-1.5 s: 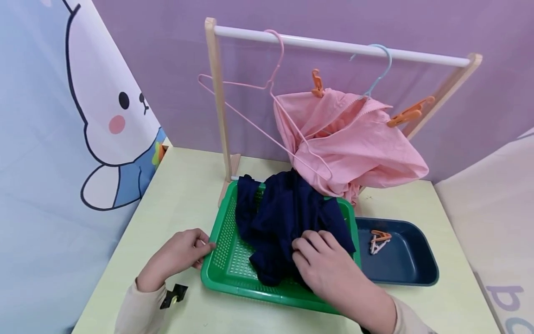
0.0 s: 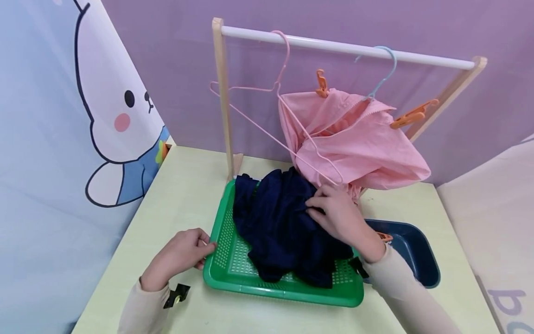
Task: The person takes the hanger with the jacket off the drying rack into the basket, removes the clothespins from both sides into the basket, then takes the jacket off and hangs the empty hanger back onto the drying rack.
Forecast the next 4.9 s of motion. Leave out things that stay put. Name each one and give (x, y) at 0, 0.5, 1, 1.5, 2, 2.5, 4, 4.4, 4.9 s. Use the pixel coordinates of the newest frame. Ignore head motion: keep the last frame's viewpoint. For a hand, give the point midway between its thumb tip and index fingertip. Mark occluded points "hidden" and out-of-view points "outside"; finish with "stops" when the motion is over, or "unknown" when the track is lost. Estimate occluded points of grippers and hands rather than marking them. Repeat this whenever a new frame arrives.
right hand: (305, 209) (299, 226) (311, 190) (310, 186) (319, 205) (315, 263) (292, 187) (295, 197) (305, 225)

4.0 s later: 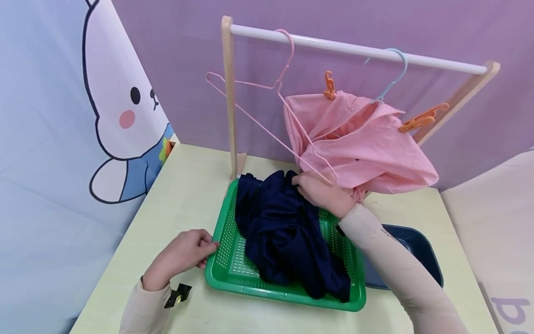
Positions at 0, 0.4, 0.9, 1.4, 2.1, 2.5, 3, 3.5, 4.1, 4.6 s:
navy blue garment: (288, 234) (287, 232) (286, 232) (285, 232) (289, 235) (288, 238) (284, 246) (277, 242) (276, 229) (279, 236)
right hand: (296, 188) (299, 199) (310, 228) (307, 252) (310, 196) (309, 204) (307, 257) (295, 269) (291, 254) (276, 212)

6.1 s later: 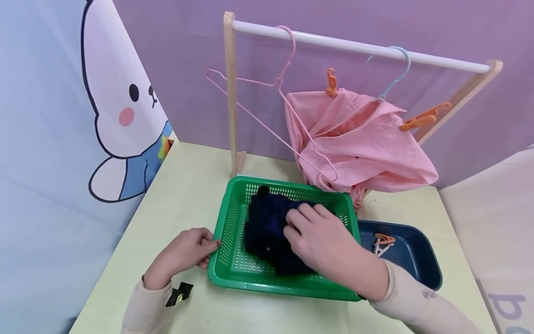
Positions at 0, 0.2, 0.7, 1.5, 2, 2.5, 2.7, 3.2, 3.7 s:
navy blue garment: (274, 230) (275, 228) (277, 230) (295, 235) stops
pink jacket: (360, 144) (360, 144) (360, 144) (360, 144) (360, 144) (358, 145) (358, 145) (366, 141) (386, 143)
light blue hanger: (382, 97) (382, 97) (382, 97) (382, 97) (382, 97) (382, 97) (382, 97) (393, 88) (434, 95)
left hand: (216, 247) (216, 248) (216, 246) (228, 215) (247, 198) (283, 170) (293, 155) (308, 136) (319, 123)
right hand: (287, 232) (290, 251) (301, 242) (351, 228) (397, 183) (419, 147) (420, 146) (439, 135) (475, 144)

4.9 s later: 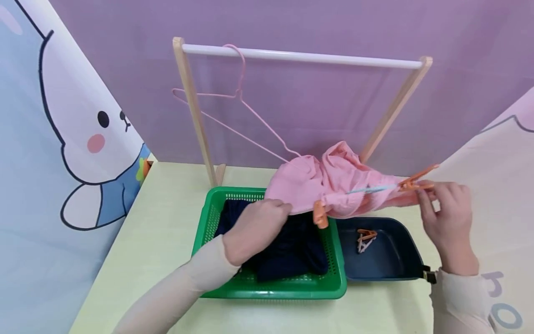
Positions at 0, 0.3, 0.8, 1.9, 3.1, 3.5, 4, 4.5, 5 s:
pink jacket: (334, 186) (303, 195) (276, 203) (279, 209) (285, 209) stops
light blue hanger: (355, 192) (313, 198) (275, 208) (275, 216) (277, 213) stops
orange clothespin: (417, 181) (417, 181) (417, 181) (303, 223) (354, 205) (374, 212) (377, 217) hidden hidden
left hand: (283, 213) (238, 213) (201, 234) (203, 236) (202, 230) stops
right hand: (421, 186) (372, 207) (327, 234) (322, 227) (368, 210) (381, 216) (384, 217) (383, 217) (372, 215)

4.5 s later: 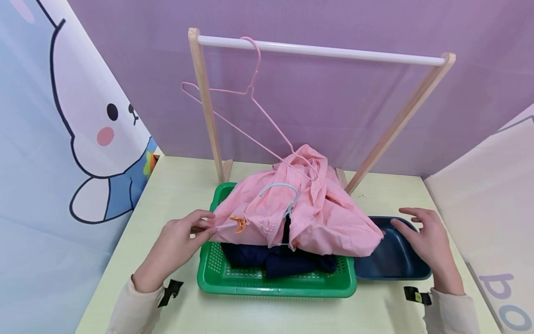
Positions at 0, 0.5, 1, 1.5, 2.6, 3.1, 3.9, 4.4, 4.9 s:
light blue hanger: (290, 208) (290, 208) (290, 208) (293, 198) (293, 196) (291, 206) stops
orange clothespin: (239, 224) (239, 224) (239, 224) (239, 224) (254, 231) (348, 206) (394, 217) (393, 262) (393, 262)
right hand: (396, 216) (386, 214) (339, 220) (250, 232) (256, 233) (355, 208) (394, 218) (380, 221) (333, 226)

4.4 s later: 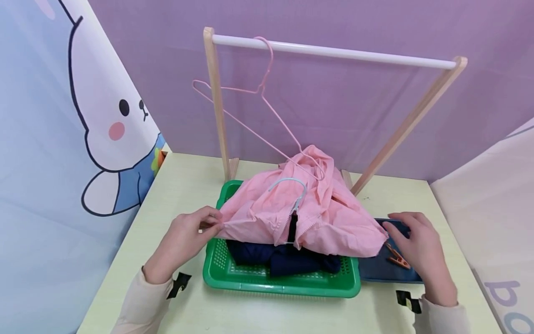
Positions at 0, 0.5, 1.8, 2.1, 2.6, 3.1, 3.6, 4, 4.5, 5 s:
pink jacket: (302, 206) (301, 206) (298, 195) (296, 194) (289, 193) (286, 193) (289, 196) (287, 196) (280, 192) (283, 202)
light blue hanger: (297, 204) (297, 204) (293, 202) (289, 203) (273, 207) (247, 199) (238, 186) (250, 193) (289, 203) (347, 205)
left hand: (221, 225) (222, 227) (258, 215) (258, 215) (243, 212) (220, 203) (215, 195) (224, 200) (254, 213) (267, 230)
right hand: (386, 222) (339, 226) (317, 218) (317, 216) (302, 220) (339, 228) (339, 248) (329, 239) (300, 204) (353, 209)

